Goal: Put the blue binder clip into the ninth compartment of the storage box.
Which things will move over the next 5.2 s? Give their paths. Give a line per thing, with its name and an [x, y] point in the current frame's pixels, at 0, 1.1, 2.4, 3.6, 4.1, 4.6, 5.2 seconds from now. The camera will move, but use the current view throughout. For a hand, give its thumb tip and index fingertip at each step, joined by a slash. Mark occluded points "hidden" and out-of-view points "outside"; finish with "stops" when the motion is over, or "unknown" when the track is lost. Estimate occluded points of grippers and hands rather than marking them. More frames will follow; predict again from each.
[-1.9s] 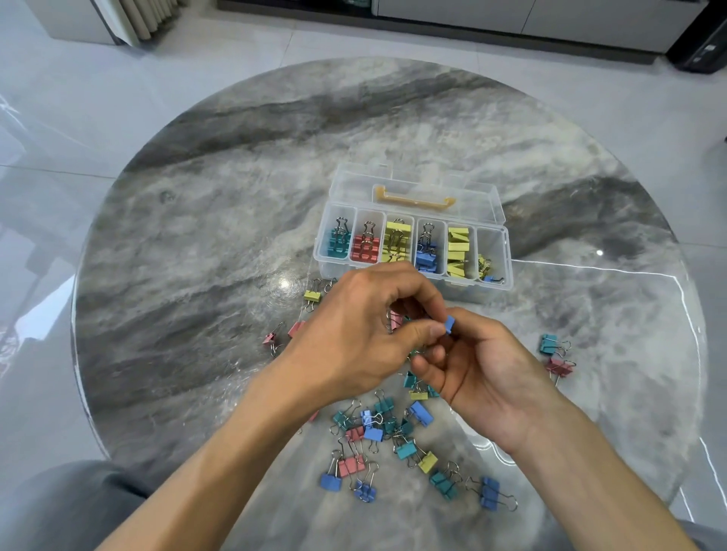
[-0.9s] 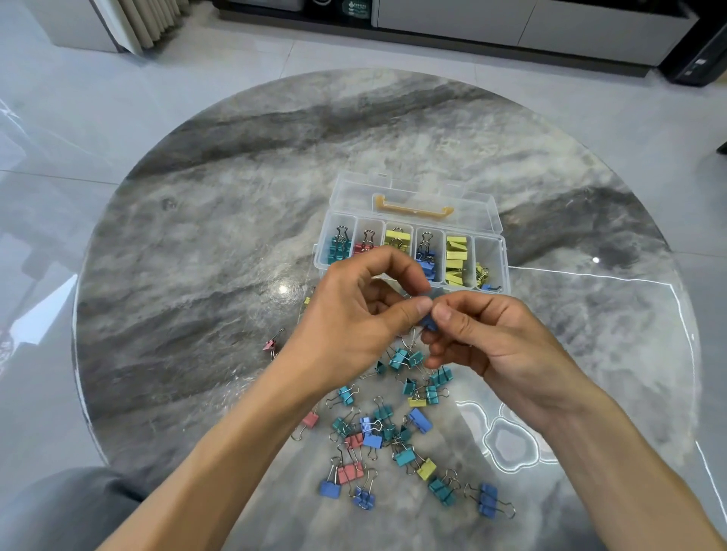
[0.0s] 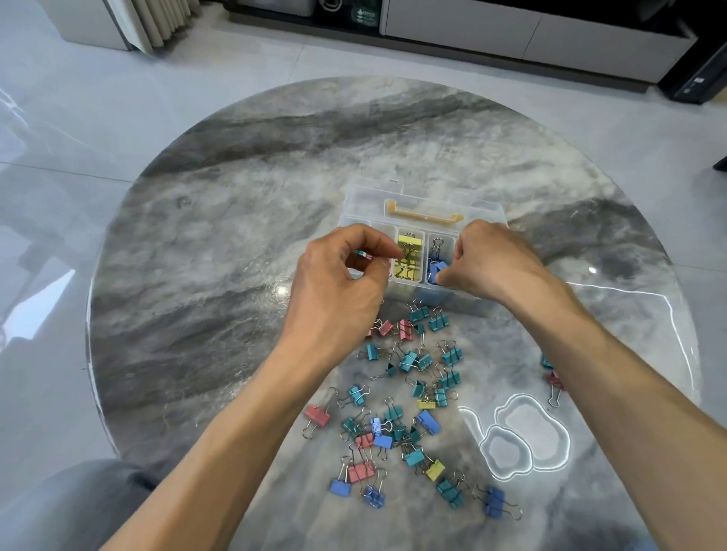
blue binder clip: [428, 421] [428, 421] [460, 379] [437, 259] [443, 254] stops
left hand: [383, 260]/[401, 259] [390, 264]/[405, 262] [422, 353]/[432, 338] [423, 298]/[429, 277] [421, 298]/[431, 284] [419, 291]/[429, 281] [411, 279]/[420, 271]
right hand: [441, 279]/[466, 276] [442, 243]/[434, 250] [449, 397]/[459, 373] [440, 230]/[446, 244] [454, 221]/[458, 227] [437, 246]/[454, 265] [449, 221]/[462, 252]

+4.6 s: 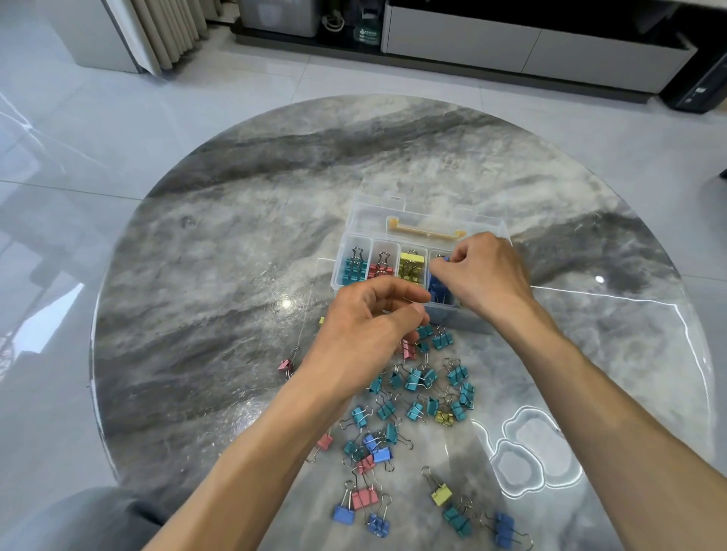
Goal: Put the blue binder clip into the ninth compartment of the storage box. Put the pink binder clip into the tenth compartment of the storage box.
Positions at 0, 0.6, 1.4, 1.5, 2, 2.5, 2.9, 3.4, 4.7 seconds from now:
teal binder clip: [466, 394] [466, 394] [463, 395] [458, 391] [454, 373] [439, 377] [415, 428] [422, 391] [363, 275]
left hand: [422, 312]/[432, 302] [413, 299]/[422, 291] [393, 378]/[394, 373] [394, 379]/[393, 371] [438, 368]/[449, 346] [436, 346]/[415, 366] [430, 386]/[433, 400] [414, 380]/[430, 390] [317, 294]/[307, 270]
right hand: [440, 263]/[457, 282] [451, 239]/[465, 270] [451, 402]/[459, 384] [448, 395]/[464, 386] [458, 369]/[472, 370] [446, 355]/[467, 368] [437, 390]/[450, 383] [428, 356]/[418, 357] [371, 264]/[376, 260]

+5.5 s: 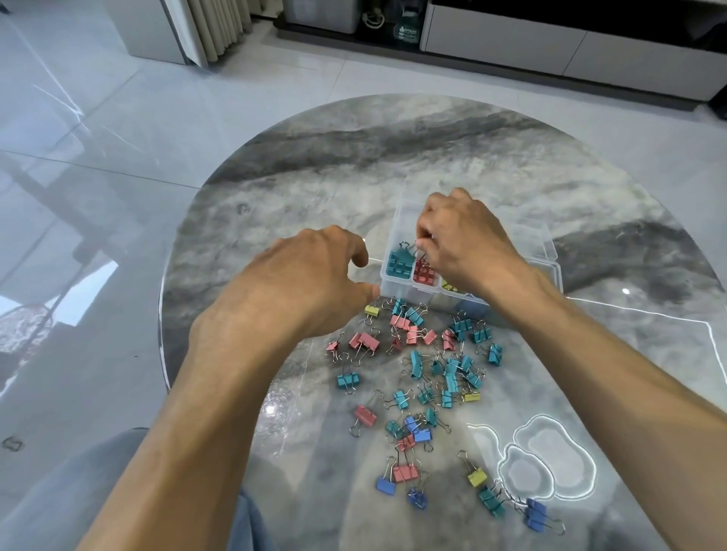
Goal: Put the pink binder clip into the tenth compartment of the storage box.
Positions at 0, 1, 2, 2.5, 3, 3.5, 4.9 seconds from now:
teal binder clip: [415, 317] [409, 320] [472, 271] [469, 267] [464, 261] [459, 288] [394, 262]
left hand: [380, 281]/[369, 253] [379, 272]/[385, 249] [453, 281]/[442, 306] [492, 261]/[475, 312] [507, 279]/[490, 276] [496, 308]/[478, 302] [390, 183]/[392, 198]
right hand: [417, 229]/[421, 236] [417, 297]/[417, 308] [494, 269]/[494, 277] [480, 275]/[481, 290] [489, 281]/[483, 294] [482, 297]/[472, 299] [403, 257]/[404, 262]

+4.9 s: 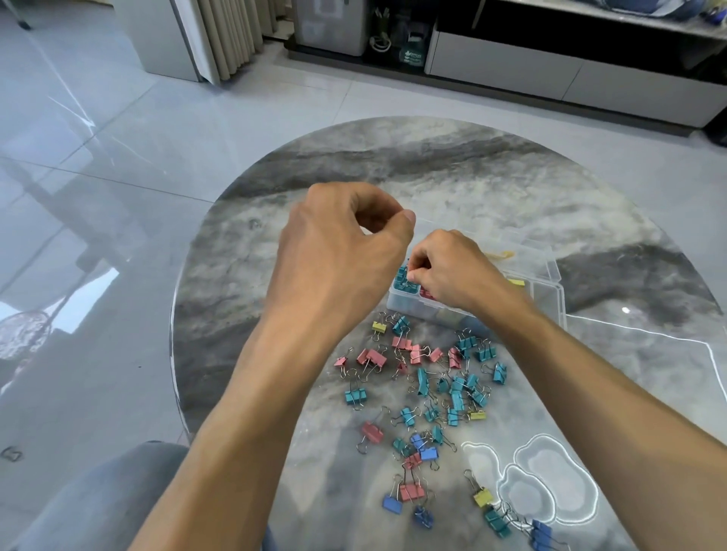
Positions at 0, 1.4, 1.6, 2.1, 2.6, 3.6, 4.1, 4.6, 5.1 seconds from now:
teal binder clip: [401, 326] hidden hidden [430, 338] [482, 282] [474, 270] [411, 284] [405, 284] hidden
left hand: [408, 208]/[409, 222] [428, 226]/[425, 242] [428, 228]/[426, 242] [438, 261]/[446, 260] [490, 277]/[489, 304] [459, 251]/[466, 249] [402, 193]/[419, 193] [407, 192]/[422, 193] [470, 249]/[478, 257]
right hand: [412, 274]/[413, 279] [412, 339]/[388, 305] [408, 329]/[390, 309] [446, 334]/[434, 331] [520, 292]/[514, 296] [510, 281]/[502, 281] [416, 266]/[415, 272] [408, 275]/[409, 278] [507, 349]/[519, 369]

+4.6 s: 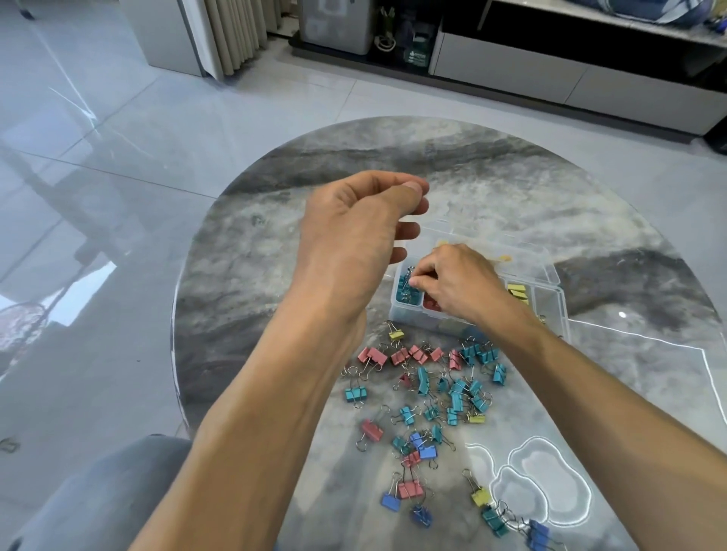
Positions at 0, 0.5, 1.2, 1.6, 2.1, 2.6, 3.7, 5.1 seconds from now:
teal binder clip: [499, 373] [499, 373] [499, 373] [501, 377] [535, 325] [534, 291] [512, 289] [454, 269]
left hand: [415, 192]/[430, 193] [476, 250]/[483, 258] [478, 278]/[483, 284] [490, 300]/[487, 311] [503, 302]/[520, 290] [524, 291]/[519, 277] [507, 296]/[521, 276] [410, 219]/[430, 201]
right hand: [410, 274]/[412, 278] [508, 350]/[519, 371] [494, 371]/[526, 391] [496, 363]/[507, 388] [525, 307]/[526, 327] [529, 280]/[527, 297] [522, 278]/[524, 298] [454, 281]/[463, 277]

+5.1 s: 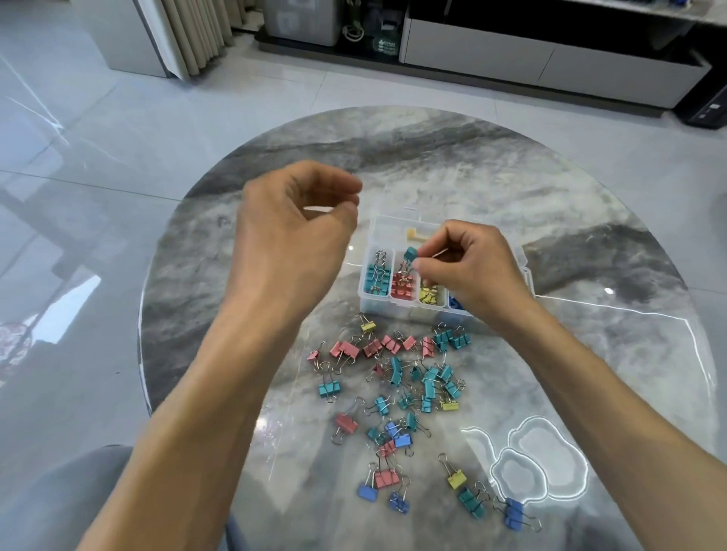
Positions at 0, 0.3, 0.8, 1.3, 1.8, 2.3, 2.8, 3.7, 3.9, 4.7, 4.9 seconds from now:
teal binder clip: [410, 256] [374, 269] [377, 273] [377, 273] [377, 273] hidden hidden hidden hidden hidden hidden
teal binder clip: [460, 341] [460, 341] [460, 341] [460, 341] hidden hidden hidden [408, 306] [432, 286] [424, 271] [422, 270]
left hand: [352, 208]/[367, 188] [341, 187]/[351, 178] [353, 196]/[366, 193] [409, 268]/[431, 261] [375, 255]/[408, 229] [394, 272]/[422, 253] [409, 288]/[432, 266] [431, 312]/[410, 332] [442, 299]/[431, 329] [442, 269]/[453, 276] [443, 271]/[446, 272]
right hand: [413, 268]/[421, 263] [381, 274]/[381, 275] [401, 251]/[402, 263] [455, 341]/[445, 321] [485, 340]/[467, 337] [455, 356]/[454, 352] [437, 337]/[437, 333] [418, 299]/[420, 310] [440, 275]/[441, 285] [453, 275]/[456, 291] [454, 273]/[454, 274]

